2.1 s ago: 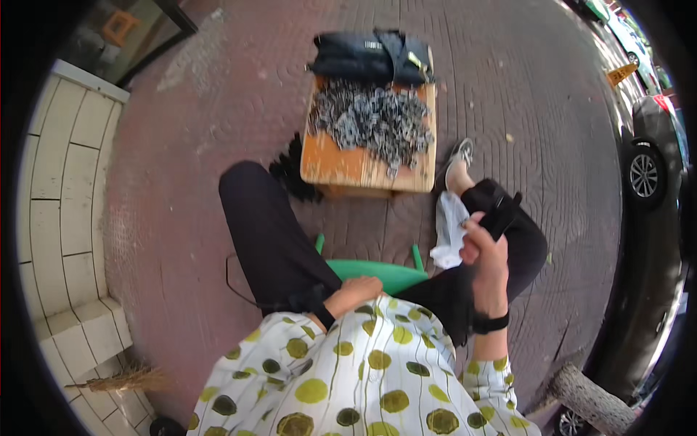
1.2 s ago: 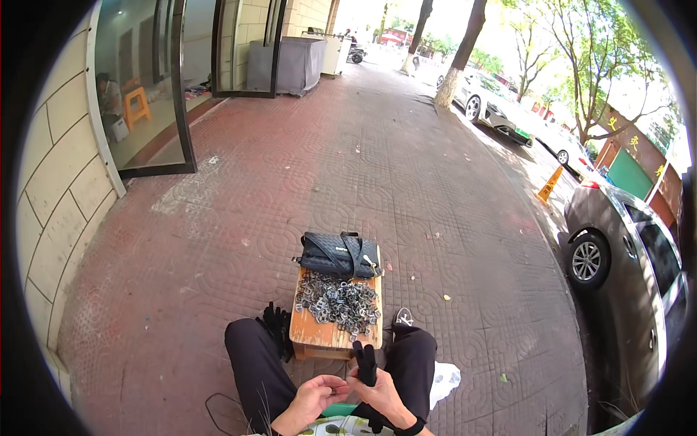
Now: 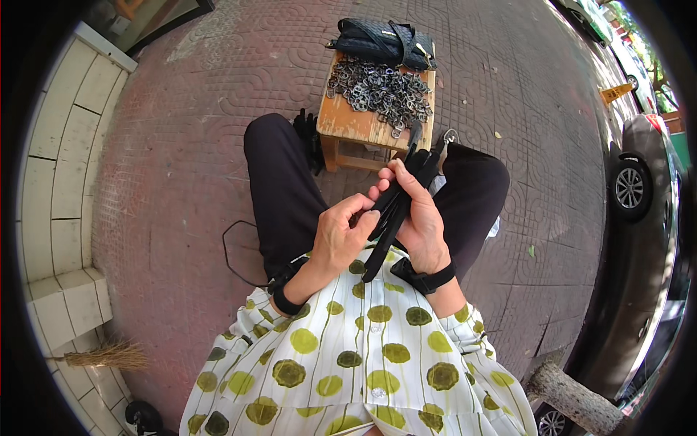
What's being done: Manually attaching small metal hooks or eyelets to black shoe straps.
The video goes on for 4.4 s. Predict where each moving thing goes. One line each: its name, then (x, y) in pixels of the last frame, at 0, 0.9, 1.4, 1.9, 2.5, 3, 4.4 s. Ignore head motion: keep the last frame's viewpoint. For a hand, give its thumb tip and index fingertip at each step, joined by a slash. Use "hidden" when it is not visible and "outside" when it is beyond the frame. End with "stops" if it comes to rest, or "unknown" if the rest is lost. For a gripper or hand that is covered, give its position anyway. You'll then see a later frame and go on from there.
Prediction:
bundle of black straps: (400, 202) (402, 189) (429, 188) (359, 197) (383, 180) (391, 208) (428, 190)
single black strap: hidden hidden (337, 174) (342, 182) (348, 182) (352, 183) (345, 160)
small metal buckle: hidden hidden (343, 210) hidden hidden hidden (387, 187)
left hand: (374, 216)/(372, 208) (360, 198)/(358, 199) (331, 186)/(341, 189) (338, 180)/(352, 171) (348, 202)/(357, 197) (360, 214)/(368, 216) (356, 184)/(376, 199)
right hand: (400, 167)/(390, 168) (404, 160)/(388, 164) (408, 169)/(402, 175) (351, 211)/(356, 181) (367, 197)/(374, 185) (369, 219)/(375, 210) (396, 188)/(392, 183)

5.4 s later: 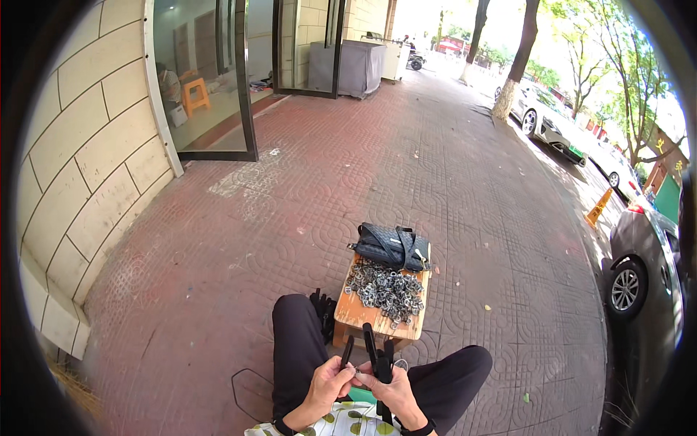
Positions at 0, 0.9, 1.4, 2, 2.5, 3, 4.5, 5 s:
bundle of black straps: (382, 371) (394, 371) (396, 378) (389, 375) (411, 373) (403, 376) stops
single black strap: (346, 354) (347, 358) (345, 360) (357, 363) (372, 373) (374, 380) (358, 381) (357, 382)
small metal buckle: hidden (365, 366) hidden hidden (390, 365) (384, 371) hidden hidden
left hand: (352, 369)/(351, 371) (360, 368)/(359, 367) (355, 370)/(356, 372) (362, 374)/(363, 377) (362, 378)/(366, 371) (362, 383)/(367, 378) (368, 382)/(364, 375) (367, 384)/(359, 377)
right hand: (359, 377)/(360, 374) (373, 366)/(371, 368) (374, 373)/(371, 376) (370, 380)/(371, 374) (397, 362)/(394, 365) (393, 365)/(394, 373) (374, 373)/(376, 377) (377, 369)/(378, 376)

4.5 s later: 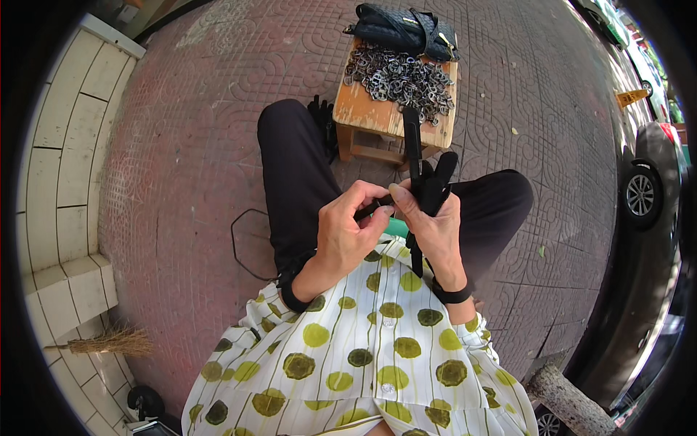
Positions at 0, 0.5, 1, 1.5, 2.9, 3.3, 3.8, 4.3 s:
bundle of black straps: (429, 198) (434, 193) (427, 195) (431, 192) (429, 194) (431, 191) (441, 191) (439, 187)
right hand: (394, 192)/(397, 198) (398, 187)/(399, 197) (390, 195)/(393, 198) (394, 187)/(396, 195) (396, 186)/(396, 196) (395, 184)/(398, 194) (405, 183)/(404, 195) (405, 178)/(407, 188)

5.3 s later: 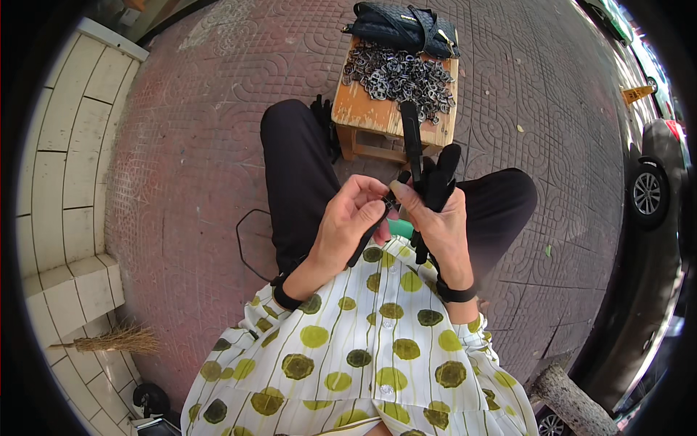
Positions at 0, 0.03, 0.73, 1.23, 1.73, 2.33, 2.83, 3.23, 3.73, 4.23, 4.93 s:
bundle of black straps: (433, 191) (433, 191) (433, 188) (437, 186) (437, 194) (438, 195) (429, 207) (427, 200) (430, 194) stops
single black strap: (380, 216) (385, 204) (388, 209) (390, 216) (389, 216) (390, 209) (376, 231) (380, 209) stops
small metal buckle: (389, 202) (387, 202) (389, 206) (393, 210) (391, 211) (385, 213) (380, 212) (376, 211) (375, 215) (372, 218) (366, 220)
left hand: (378, 197)/(386, 194) (379, 199)/(384, 194) (387, 210)/(381, 206) (390, 214)/(385, 208) (388, 213)/(380, 211) (383, 215)/(376, 211) (380, 215)/(374, 214) (376, 213)/(369, 211) (372, 217)/(364, 209) (369, 221)/(367, 211) (366, 222)/(362, 216)
right hand: (397, 189)/(402, 196) (396, 188)/(401, 196) (398, 195)/(403, 204) (402, 188)/(401, 190) (399, 198)/(402, 197) (396, 201)/(401, 204) (392, 215)/(395, 204) (384, 205)/(391, 201) (388, 202)/(393, 198) (388, 193)/(391, 192) (386, 195)/(386, 195)

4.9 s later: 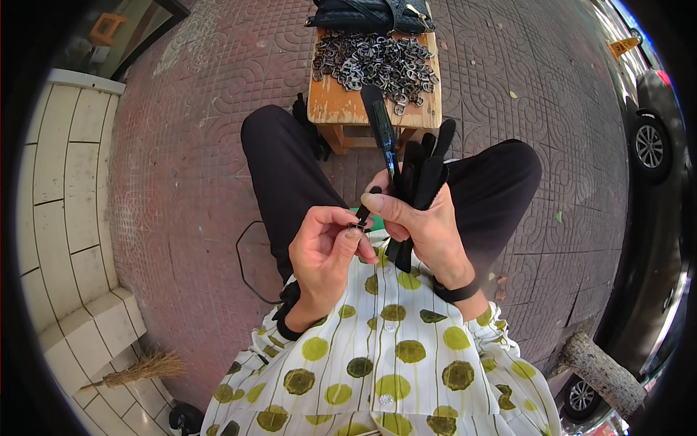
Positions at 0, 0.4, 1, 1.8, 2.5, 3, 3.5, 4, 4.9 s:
bundle of black straps: (420, 185) (421, 184) (423, 197) (429, 184) (425, 182) (426, 187) (424, 190) (424, 206) (419, 188)
single black strap: (364, 213) (364, 212) (362, 218) (374, 210) (371, 208) (366, 210) (365, 211) (367, 212) (345, 215)
small metal buckle: (357, 226) (358, 221) (358, 221) (365, 225) (365, 220) (359, 223) (358, 221) (365, 216) (361, 205)
left hand: (357, 228)/(352, 221) (355, 225)/(351, 219) (356, 224)/(355, 221) (366, 226)/(363, 217) (362, 223)/(360, 215) (359, 222)/(354, 218) (357, 221)/(354, 219) (363, 215)/(358, 206) (364, 208)/(347, 194)
right hand: (373, 197)/(374, 196) (375, 197)/(376, 195) (369, 211)/(374, 204) (385, 192)/(388, 190) (380, 192)/(383, 190) (376, 199)/(381, 194) (373, 206)/(379, 202) (373, 210)/(380, 204) (380, 196)/(379, 197)

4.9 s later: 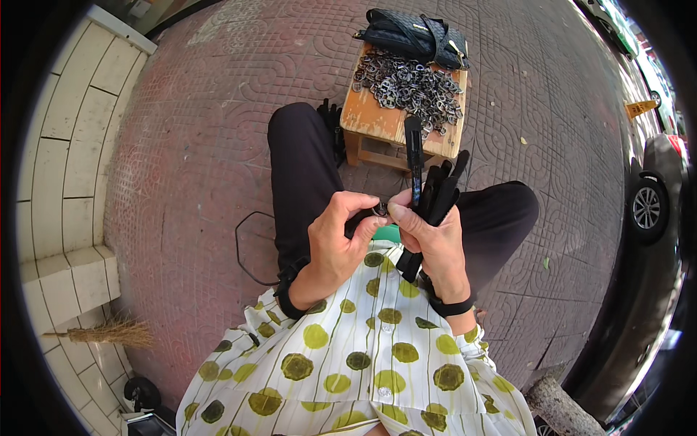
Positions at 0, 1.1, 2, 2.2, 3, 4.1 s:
bundle of black straps: (433, 205) (444, 198) (410, 208) (427, 193) (441, 203) (453, 194)
single black strap: (363, 217) (391, 218) (383, 221) (370, 200) (409, 201) (409, 199)
small metal buckle: (379, 210) (389, 217) hidden hidden (398, 210) (401, 214)
left hand: (379, 214)/(368, 199) (384, 230)/(379, 217) (383, 216)/(384, 204) (372, 209)/(372, 197) (395, 220)/(392, 205) (404, 220)/(412, 218)
right hand: (398, 205)/(396, 206) (403, 209)/(408, 199) (393, 222)/(400, 200) (405, 200)/(408, 201) (414, 199)/(414, 207) (418, 184)/(419, 190)

